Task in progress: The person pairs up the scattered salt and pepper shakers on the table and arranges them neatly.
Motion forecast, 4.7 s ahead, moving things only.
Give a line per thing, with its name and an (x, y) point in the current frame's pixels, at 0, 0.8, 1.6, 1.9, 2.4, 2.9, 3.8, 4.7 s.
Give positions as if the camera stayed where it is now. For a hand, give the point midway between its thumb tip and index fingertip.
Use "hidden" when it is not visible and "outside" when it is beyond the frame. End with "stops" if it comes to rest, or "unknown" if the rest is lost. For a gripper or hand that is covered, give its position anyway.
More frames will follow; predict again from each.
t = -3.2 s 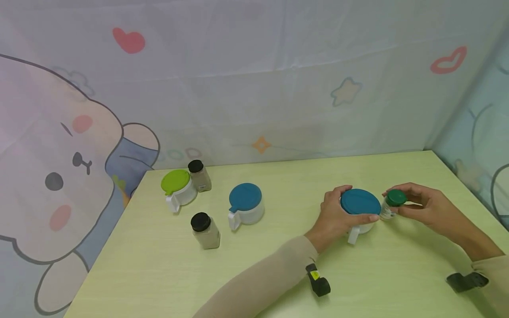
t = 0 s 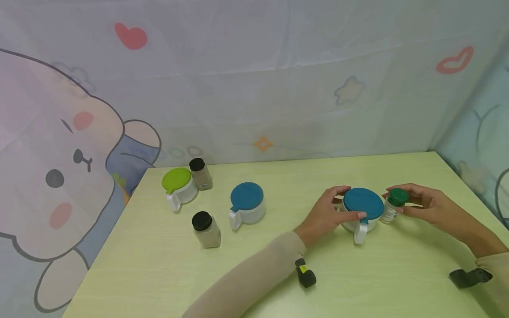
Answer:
left hand: (349, 198) (349, 198) (351, 197) (353, 198) (354, 198) (344, 195) (325, 192) (302, 187)
right hand: (383, 197) (384, 197) (386, 195) (387, 195) (385, 195) (388, 190) (380, 186) (355, 194)

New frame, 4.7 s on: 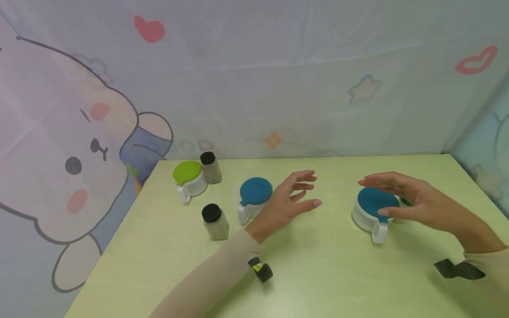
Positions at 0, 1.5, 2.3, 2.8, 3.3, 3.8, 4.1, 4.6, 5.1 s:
left hand: (312, 184) (277, 174) (259, 174) (249, 174) (239, 174) (234, 175) (234, 175) (238, 178) (241, 183)
right hand: (365, 193) (316, 199) unknown

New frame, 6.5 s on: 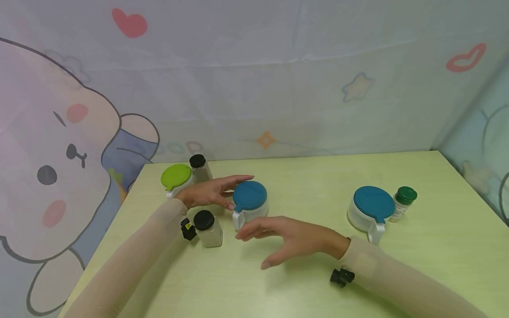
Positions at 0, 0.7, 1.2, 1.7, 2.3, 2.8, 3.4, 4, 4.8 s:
right hand: (249, 243) (248, 244) (248, 245) (247, 246) (244, 247) (237, 241) (229, 235) (223, 230) (215, 224)

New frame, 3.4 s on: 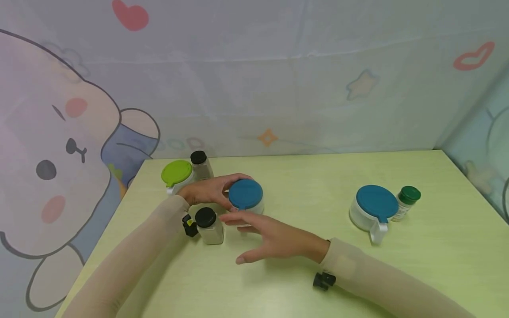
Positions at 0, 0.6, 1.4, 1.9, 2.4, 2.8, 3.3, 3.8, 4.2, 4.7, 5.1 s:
glass shaker with black cap: (209, 226) (209, 226) (209, 226) (209, 226) (209, 226) (209, 230) (211, 237) (226, 235) (245, 224) (266, 214) (285, 206)
right hand: (230, 233) (224, 228) (216, 221) (212, 217) (210, 217) (210, 221) (210, 225) (225, 225) (243, 215) (262, 208) (279, 198)

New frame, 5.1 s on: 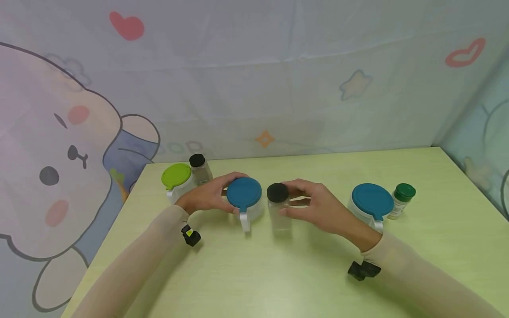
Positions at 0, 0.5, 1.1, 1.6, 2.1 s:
white seasoning pot with blue lid: (245, 199) (245, 197) (251, 199) (258, 200) (264, 202)
glass shaker with black cap: (279, 206) (293, 200) (303, 195) (312, 192) (319, 190)
left hand: (245, 193) (245, 191) (251, 193) (257, 195) (263, 196)
right hand: (275, 199) (288, 192) (297, 188) (305, 185) (312, 183)

